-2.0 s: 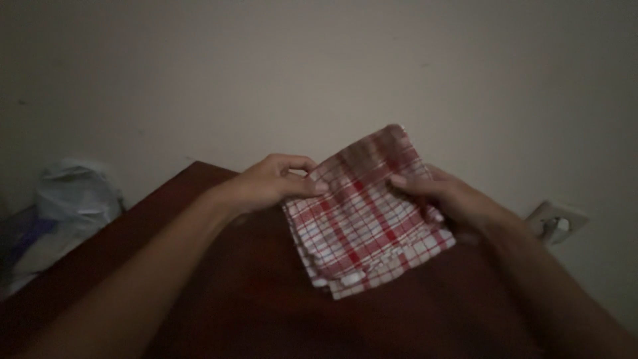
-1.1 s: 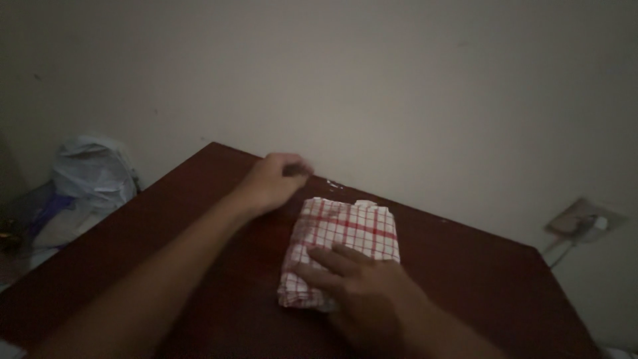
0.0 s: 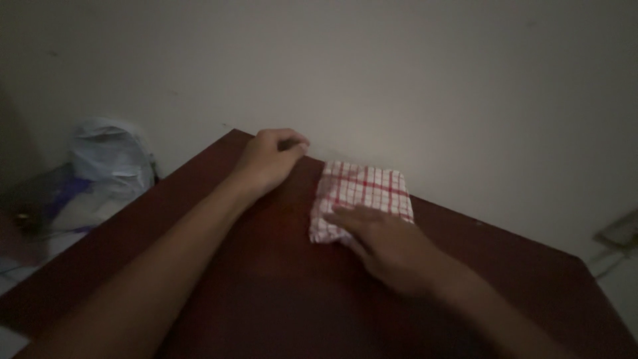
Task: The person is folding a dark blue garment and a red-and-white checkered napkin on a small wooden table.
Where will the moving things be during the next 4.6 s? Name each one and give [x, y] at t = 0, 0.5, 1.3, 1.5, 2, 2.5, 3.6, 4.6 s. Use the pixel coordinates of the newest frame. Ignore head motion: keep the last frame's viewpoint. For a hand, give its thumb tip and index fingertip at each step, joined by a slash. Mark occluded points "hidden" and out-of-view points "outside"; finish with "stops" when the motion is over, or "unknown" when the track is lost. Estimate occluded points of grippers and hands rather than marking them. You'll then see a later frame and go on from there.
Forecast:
red-and-white checkered napkin: [362, 204] [424, 252] [340, 177] [332, 167] [318, 231] [400, 251] [333, 210] [428, 211]
left hand: [303, 147]/[306, 144] [310, 150]/[314, 148] [274, 161]/[271, 157] [264, 153]/[266, 162] [278, 174]/[271, 161] [303, 178]/[289, 163] [313, 178]/[311, 156] [344, 208]/[332, 182]
right hand: [343, 239]/[327, 213] [417, 303]/[397, 272] [305, 194]/[299, 176] [293, 185]/[287, 168] [297, 287]/[267, 258] [400, 307]/[374, 276] [286, 238]/[277, 234] [388, 225]/[380, 206]

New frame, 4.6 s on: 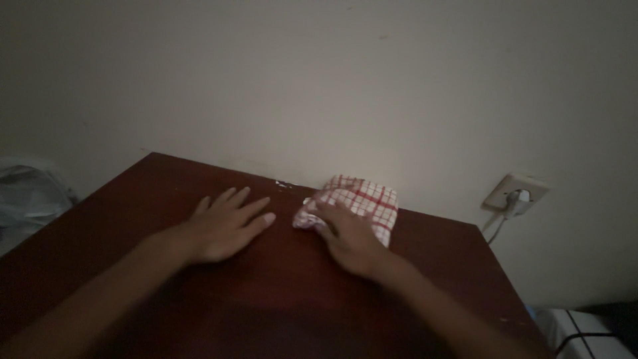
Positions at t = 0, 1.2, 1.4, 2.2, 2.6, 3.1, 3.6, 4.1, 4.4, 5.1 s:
red-and-white checkered napkin: [351, 209] [446, 287] [439, 267] [408, 224] [415, 252] [409, 258] [401, 249] [376, 276] [379, 274] [363, 221]
left hand: [271, 220]/[263, 198] [433, 330]/[411, 281] [429, 298]/[415, 265] [382, 260]/[382, 248] [363, 246]/[377, 244] [374, 257]/[384, 247] [367, 258]/[382, 255] [358, 311]/[360, 296] [353, 316]/[354, 296] [328, 241]/[354, 226]
right hand: [315, 228]/[309, 212] [455, 355]/[428, 312] [446, 323]/[422, 285] [430, 267]/[410, 243] [445, 286]/[426, 266] [447, 281]/[424, 254] [422, 297]/[409, 245] [425, 302]/[387, 275] [421, 339]/[382, 277] [406, 257]/[367, 217]

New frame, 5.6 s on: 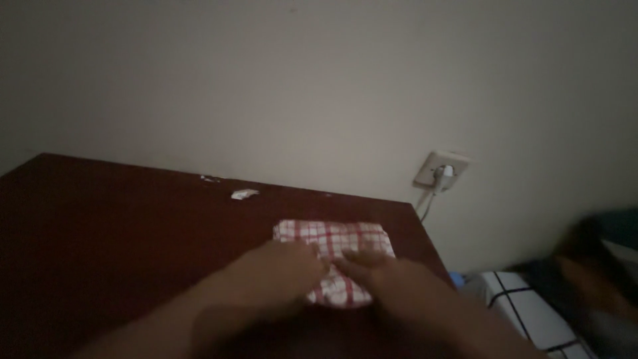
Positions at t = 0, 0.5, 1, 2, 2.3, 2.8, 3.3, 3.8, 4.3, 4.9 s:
red-and-white checkered napkin: [333, 257] [366, 295] [371, 236] [397, 276] [422, 337] [445, 353] [414, 273] [407, 257] [429, 317] [412, 303]
left hand: [304, 284]/[307, 275] [346, 346]/[342, 319] [345, 259]/[349, 252] [365, 306]/[380, 280] outside/[405, 339] outside/[427, 347] [388, 284]/[404, 272] [384, 269]/[393, 261] [390, 336]/[403, 327] [383, 336]/[389, 319]
right hand: [374, 293]/[336, 253] [388, 353]/[373, 296] [410, 272]/[374, 233] [432, 301]/[406, 279] outside/[432, 341] outside [447, 304]/[426, 276] [429, 279]/[415, 257] [458, 352]/[436, 327] [435, 342]/[428, 332]

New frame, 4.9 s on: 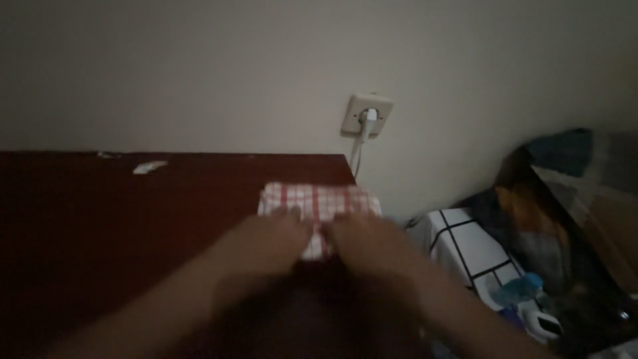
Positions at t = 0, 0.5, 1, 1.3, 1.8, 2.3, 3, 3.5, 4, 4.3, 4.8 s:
red-and-white checkered napkin: [318, 217] [273, 163] [240, 161] [220, 190] [219, 222] [171, 170] [154, 127] [156, 158] [162, 214] [125, 189] [97, 140]
left hand: [291, 249]/[300, 235] [246, 187]/[253, 179] [209, 191]/[216, 183] [187, 231]/[192, 220] [188, 276]/[189, 274] [148, 208]/[153, 205] [135, 151]/[134, 149] [130, 194]/[134, 192] [127, 267]/[129, 250] [94, 232]/[106, 230] [70, 179]/[75, 171]
right hand: [338, 246]/[336, 240] [285, 167]/[281, 168] [258, 177]/[245, 172] [250, 211]/[243, 209] [255, 265]/[216, 238] [204, 193]/[172, 177] [175, 139]/[166, 138] [197, 176]/[169, 170] [190, 238]/[178, 217] [173, 206]/[119, 193] [135, 154]/[96, 146]

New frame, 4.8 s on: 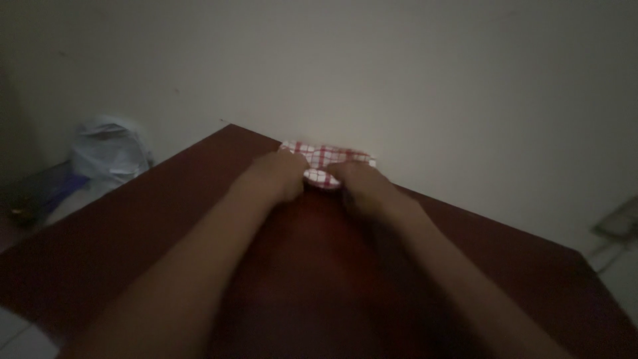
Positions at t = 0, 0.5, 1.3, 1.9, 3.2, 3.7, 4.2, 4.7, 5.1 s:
red-and-white checkered napkin: [324, 165] [320, 166] [296, 249] [294, 162] [265, 243] [242, 242] [223, 137] [231, 132] [226, 141]
left hand: [292, 188]/[295, 181] [289, 184]/[297, 181] [247, 294]/[252, 269] [263, 182]/[266, 180] [227, 291]/[219, 281] [220, 293]/[204, 295] [201, 162]/[202, 157] [208, 155]/[206, 150] [204, 165]/[209, 163]
right hand: [346, 188]/[321, 168] [342, 194]/[319, 174] [318, 317]/[289, 263] [308, 191]/[286, 175] [285, 290]/[261, 274] [274, 284]/[242, 261] [236, 161]/[218, 156] [232, 152]/[224, 146] [251, 161]/[229, 161]

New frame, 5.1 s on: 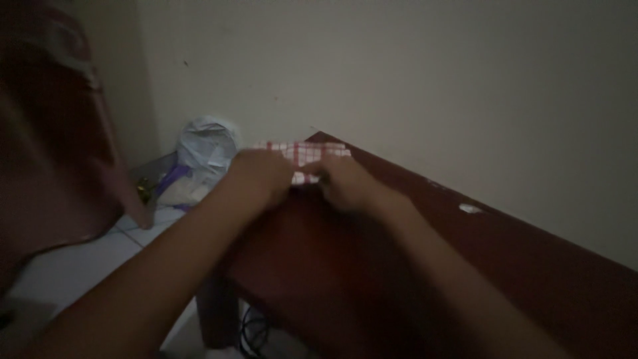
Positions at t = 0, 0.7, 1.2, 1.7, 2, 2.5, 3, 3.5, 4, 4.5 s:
red-and-white checkered napkin: [303, 161] [383, 302] [387, 315] [253, 231] [208, 229] [319, 269] [345, 302] [335, 275] [338, 175] [374, 228]
left hand: [279, 181]/[282, 180] outside unknown
right hand: [327, 183]/[304, 181] [464, 339]/[419, 326] [474, 331]/[429, 321] [330, 242]/[287, 234] [289, 235]/[250, 230] [378, 300]/[340, 291] outside/[349, 313] [390, 309]/[339, 275] [366, 197]/[348, 188] [413, 248]/[386, 237]

